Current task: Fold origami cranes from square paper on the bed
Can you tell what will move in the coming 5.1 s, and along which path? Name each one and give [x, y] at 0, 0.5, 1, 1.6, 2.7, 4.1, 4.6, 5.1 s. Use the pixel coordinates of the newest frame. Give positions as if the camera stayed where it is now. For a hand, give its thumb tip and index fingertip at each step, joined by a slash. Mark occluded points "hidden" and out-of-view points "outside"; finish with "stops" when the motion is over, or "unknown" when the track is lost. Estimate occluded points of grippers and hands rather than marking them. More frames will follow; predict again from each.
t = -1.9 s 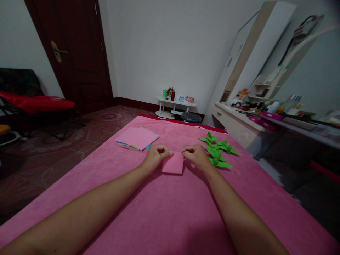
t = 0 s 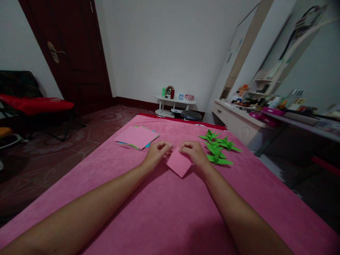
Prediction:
folded pink origami paper: [179, 162] [168, 152] [169, 149] [174, 153] [169, 154] [170, 150] [169, 148] [175, 170]
left hand: [173, 146]/[171, 152] [163, 139]/[157, 148] [162, 140]/[165, 146] [160, 138]/[168, 141] [161, 140]/[160, 138] [171, 149]/[172, 143] [164, 141]/[166, 134] [164, 177]/[176, 175]
right hand: [180, 150]/[180, 152] [185, 152]/[185, 155] [176, 143]/[174, 150] [178, 147]/[179, 153] [182, 160]/[185, 161] [190, 141]/[187, 142] [185, 145]/[180, 146] [187, 180]/[182, 181]

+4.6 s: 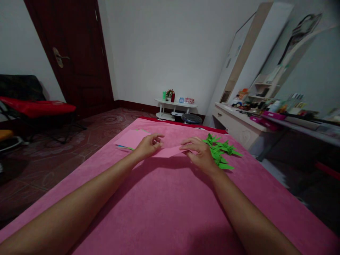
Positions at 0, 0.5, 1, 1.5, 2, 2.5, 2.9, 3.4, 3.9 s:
folded pink origami paper: [168, 152] [174, 174] [173, 169] [172, 170] [172, 169] [172, 170] [175, 172] [173, 170] [173, 170]
left hand: [164, 144]/[166, 137] [163, 181]/[175, 179] [166, 181]/[171, 184] [165, 182]/[169, 184] [166, 182]/[170, 184] [166, 183]/[171, 185] [165, 172]/[170, 169] [169, 189]/[173, 187] [168, 186]/[172, 184]
right hand: [185, 149]/[180, 149] [187, 185]/[181, 186] [181, 171]/[183, 173] [181, 174]/[183, 170] [183, 175]/[182, 172] [183, 177]/[184, 179] [185, 184]/[182, 187] [185, 174]/[185, 177] [185, 175]/[184, 171]

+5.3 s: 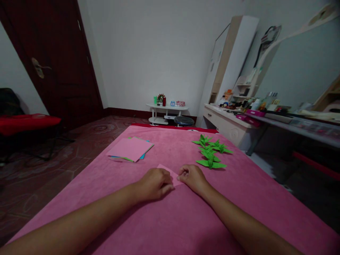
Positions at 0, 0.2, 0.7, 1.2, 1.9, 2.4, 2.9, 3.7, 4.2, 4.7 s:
left hand: [173, 188]/[171, 189] [175, 188]/[173, 186] [174, 189]/[178, 183] [173, 191]/[177, 186] [172, 191]/[178, 182] [174, 180]/[172, 185] [170, 169]/[164, 160] [168, 180]/[171, 182] [168, 182]/[170, 184] [168, 180]/[168, 183]
right hand: [180, 178]/[180, 176] [179, 178]/[179, 176] [188, 181]/[189, 176] [172, 183]/[176, 180] [192, 176]/[198, 176] [186, 167]/[189, 168] [184, 168]/[184, 158] [183, 190]/[181, 190] [182, 174]/[184, 179] [180, 173]/[184, 176]

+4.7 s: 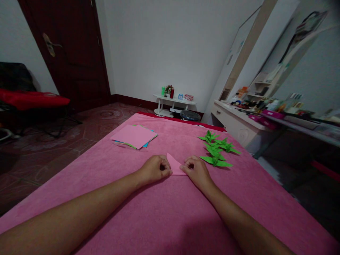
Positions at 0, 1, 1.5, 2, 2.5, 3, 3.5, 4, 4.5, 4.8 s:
folded pink origami paper: [175, 167] [176, 167] [177, 168] [181, 167] [181, 167] [181, 168] [182, 170] stops
left hand: [170, 172]/[170, 175] [173, 172]/[172, 174] [174, 174]/[179, 168] [172, 172]/[175, 172] [175, 173]/[178, 170] stops
right hand: [183, 167]/[186, 170] [182, 167]/[186, 169] [184, 167]/[185, 166] [152, 202]/[166, 169] [156, 201]/[165, 170] [190, 169]/[191, 162] [192, 174]/[191, 169] [192, 177]/[193, 173] [196, 179]/[190, 174] [199, 179]/[192, 177]

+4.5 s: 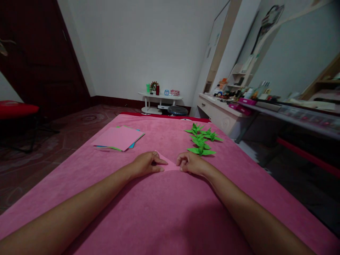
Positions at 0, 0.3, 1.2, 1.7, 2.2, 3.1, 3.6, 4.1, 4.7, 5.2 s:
folded pink origami paper: [170, 165] [170, 165] [169, 164] [168, 164] [163, 163] [165, 144] [168, 150] [163, 148] [162, 146] [167, 147]
left hand: [163, 170]/[167, 163] [163, 170]/[167, 163] [163, 170]/[167, 163] [158, 172]/[167, 165] [156, 177]/[161, 169] [155, 152]/[157, 155] [168, 162]/[166, 172] [165, 159]/[163, 167] [165, 158]/[168, 170] [161, 155]/[157, 161]
right hand: [183, 170]/[178, 167] [186, 170]/[179, 169] [167, 186]/[165, 172] unknown

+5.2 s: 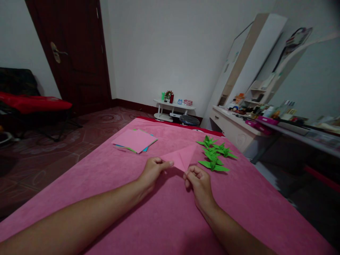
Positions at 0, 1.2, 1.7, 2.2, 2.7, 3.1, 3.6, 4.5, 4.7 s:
folded pink origami paper: [181, 157] [183, 178] [181, 183] [178, 185] [177, 185] [175, 181] [179, 191] [186, 178] [188, 179]
left hand: [175, 163]/[170, 169] [179, 174]/[180, 178] [179, 181]/[180, 180] [178, 182]/[178, 183] [178, 186]/[177, 187] [178, 189]/[176, 189] [179, 190]/[175, 192] [176, 171]/[177, 167] [179, 179]/[180, 166]
right hand: [186, 173]/[186, 178] [193, 168]/[189, 167] [189, 171]/[185, 170] [184, 173]/[183, 167] [184, 175]/[183, 164] [186, 177]/[179, 177] [183, 176]/[185, 183] [180, 180]/[181, 172] [180, 178]/[180, 173]

